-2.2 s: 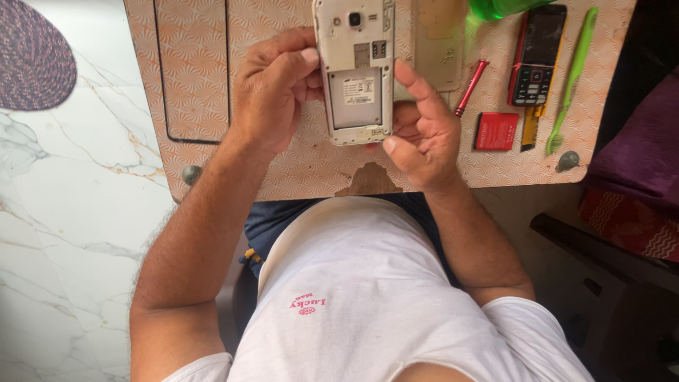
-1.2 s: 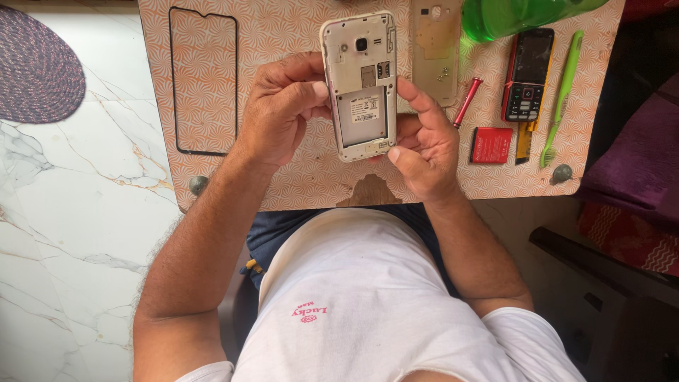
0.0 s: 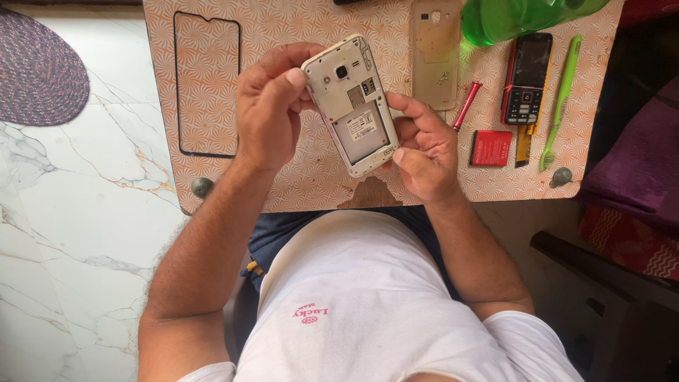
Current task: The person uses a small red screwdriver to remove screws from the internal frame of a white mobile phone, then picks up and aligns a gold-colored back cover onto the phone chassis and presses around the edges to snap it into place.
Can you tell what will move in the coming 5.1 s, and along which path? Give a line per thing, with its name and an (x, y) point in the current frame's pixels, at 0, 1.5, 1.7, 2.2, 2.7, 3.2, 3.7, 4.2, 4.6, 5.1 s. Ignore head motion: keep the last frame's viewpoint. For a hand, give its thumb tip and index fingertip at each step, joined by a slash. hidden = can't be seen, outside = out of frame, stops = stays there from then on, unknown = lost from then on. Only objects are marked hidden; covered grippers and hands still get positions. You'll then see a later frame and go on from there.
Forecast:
white and gold smartphone: (351, 105) (377, 149) (367, 133) (371, 132) (379, 136) (377, 137) (366, 138) (368, 132) (367, 129) (366, 124)
left hand: (297, 71)/(321, 55) (374, 118)/(360, 87) (345, 103)/(346, 68) (335, 104)/(348, 81) (334, 103)/(352, 86) (336, 106)/(352, 88) (326, 101)/(345, 81) (328, 109)/(351, 79) (326, 106)/(347, 81) (324, 106)/(344, 79)
right hand: (399, 154)/(389, 98) (418, 143)/(349, 140) (398, 124)/(366, 102) (382, 112)/(370, 102) (391, 109)/(384, 87) (391, 113)/(383, 90) (397, 113)/(372, 87) (402, 107)/(380, 86) (402, 113)/(382, 86) (397, 111)/(382, 89)

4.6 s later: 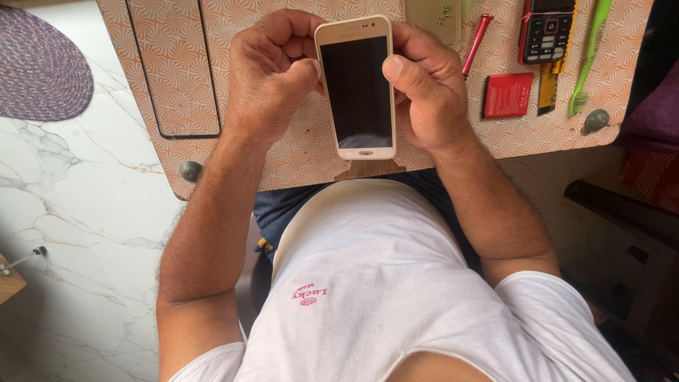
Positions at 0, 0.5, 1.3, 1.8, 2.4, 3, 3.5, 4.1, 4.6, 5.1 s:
left hand: (309, 68)/(328, 33) (305, 68)/(324, 31) (310, 55)/(324, 29) (319, 56)/(326, 28) (303, 64)/(323, 34) (309, 59)/(328, 41) (302, 63)/(326, 43) (305, 56)/(323, 23) (293, 66)/(324, 41) (289, 71)/(323, 46)
right hand: (394, 64)/(369, 34) (388, 62)/(368, 37) (376, 58)/(360, 35) (373, 64)/(363, 30) (370, 59)/(363, 25) (366, 69)/(358, 42) (366, 71)/(352, 43) (361, 62)/(348, 51) (372, 59)/(352, 42) (374, 62)/(349, 43)

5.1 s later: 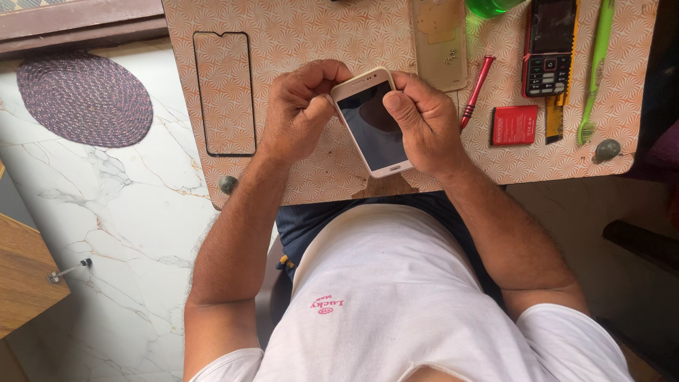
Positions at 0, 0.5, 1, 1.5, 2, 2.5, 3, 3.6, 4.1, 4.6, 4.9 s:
white and gold smartphone: (375, 122) (373, 122) (374, 125) (373, 118) (375, 121) (381, 110) (380, 112) (369, 90) (374, 95) (375, 93) (388, 87)
left hand: (321, 107)/(350, 85) (322, 108)/(350, 88) (322, 104)/(351, 84) (330, 102)/(355, 85) (329, 106)/(357, 88) (344, 110)/(368, 90) (341, 117)/(369, 95) (340, 101)/(354, 74) (342, 113)/(365, 80) (342, 112)/(364, 82) (363, 127)/(382, 87)
right hand: (392, 98)/(372, 83) (390, 97)/(372, 81) (390, 96)/(372, 86) (391, 89)/(375, 80) (392, 92)/(373, 89) (406, 80)/(383, 70) (407, 86)/(381, 78) (399, 81)/(384, 76) (408, 88)/(383, 85) (406, 85)/(384, 86) (421, 67)/(398, 79)

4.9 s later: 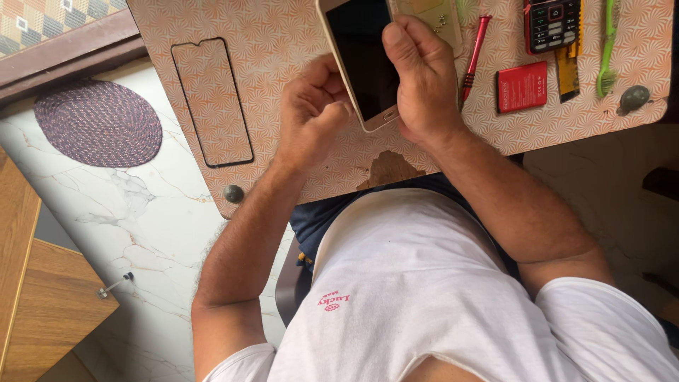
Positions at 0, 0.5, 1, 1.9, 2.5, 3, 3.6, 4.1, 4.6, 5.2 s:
white and gold smartphone: (364, 57) (356, 54) (354, 55) (356, 53) (365, 43) (362, 44) (365, 43) (363, 43) (354, 37) (353, 73)
left hand: (346, 107)/(359, 58) (330, 109)/(347, 59) (329, 101)/(345, 60) (336, 99)/(346, 53) (332, 108)/(341, 46) (334, 108)/(345, 51) (337, 104)/(346, 58) (335, 109)/(331, 61) (333, 108)/(338, 44) (303, 89)/(312, 49)
right hand: (393, 28)/(373, 47) (387, 35)/(371, 51) (383, 36)/(369, 42) (393, 28)/(369, 37) (397, 21)/(381, 41) (396, 25)/(383, 47) (398, 23)/(379, 40) (399, 26)/(381, 47) (387, 18)/(365, 14) (363, 47)/(349, 26)

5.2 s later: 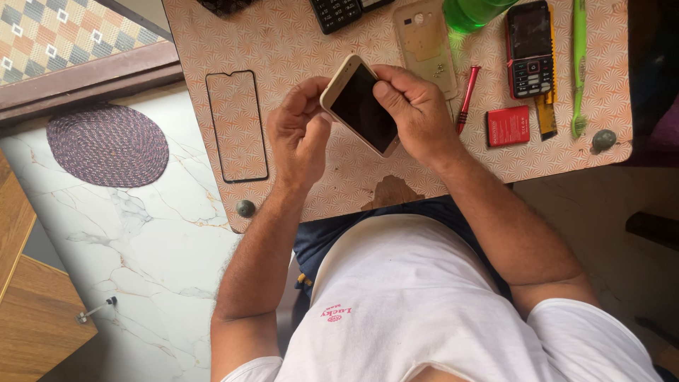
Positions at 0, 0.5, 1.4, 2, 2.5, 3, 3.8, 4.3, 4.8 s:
white and gold smartphone: (366, 105) (368, 105) (369, 105) (385, 104) (383, 104) (381, 105) (378, 106) (377, 105) (369, 107)
left hand: (322, 115)/(333, 83) (324, 111)/(332, 83) (330, 110)/(329, 79) (322, 140)/(311, 101) (325, 151)/(317, 107) (325, 156)/(318, 113) (334, 148)/(321, 105) (329, 138)/(324, 103) (336, 109)/(323, 81)
right hand: (377, 84)/(365, 67) (378, 86)/(369, 70) (382, 90)/(374, 75) (400, 81)/(385, 78) (396, 82)/(381, 80) (395, 82)/(380, 80) (392, 84)/(377, 82) (392, 83)/(377, 81) (385, 86)/(371, 85)

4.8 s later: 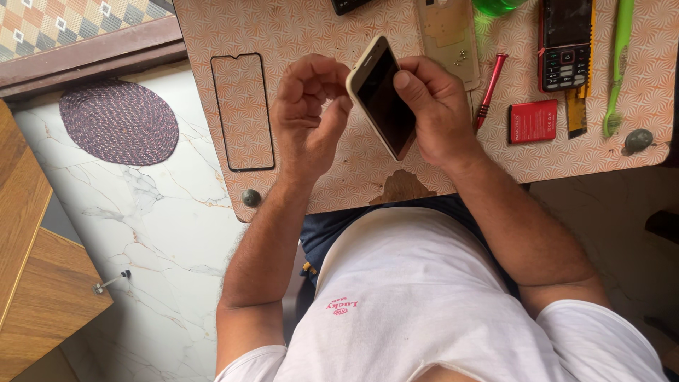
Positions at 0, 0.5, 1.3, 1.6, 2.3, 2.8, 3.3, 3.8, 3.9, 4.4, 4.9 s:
white and gold smartphone: (383, 98) (380, 96) (379, 100) (381, 103) (379, 107) (379, 109) (388, 111) (394, 126) (395, 113) (384, 73) (397, 76)
left hand: (348, 99)/(335, 68) (337, 102)/(335, 71) (333, 102)/(341, 72) (332, 104)/(343, 80) (327, 108)/(340, 85) (326, 108)/(337, 85) (335, 120)/(353, 90) (341, 131)/(361, 105) (343, 131)/(361, 97) (356, 120)/(349, 82) (344, 124)/(348, 89)
right hand: (402, 75)/(386, 73) (398, 82)/(393, 73) (399, 86)/(389, 82) (396, 88)/(388, 83) (393, 93)/(386, 91) (391, 93)/(383, 91) (393, 99)/(390, 86) (392, 110)/(383, 107) (398, 100)/(390, 97) (407, 70)/(400, 55) (414, 59)/(422, 28)

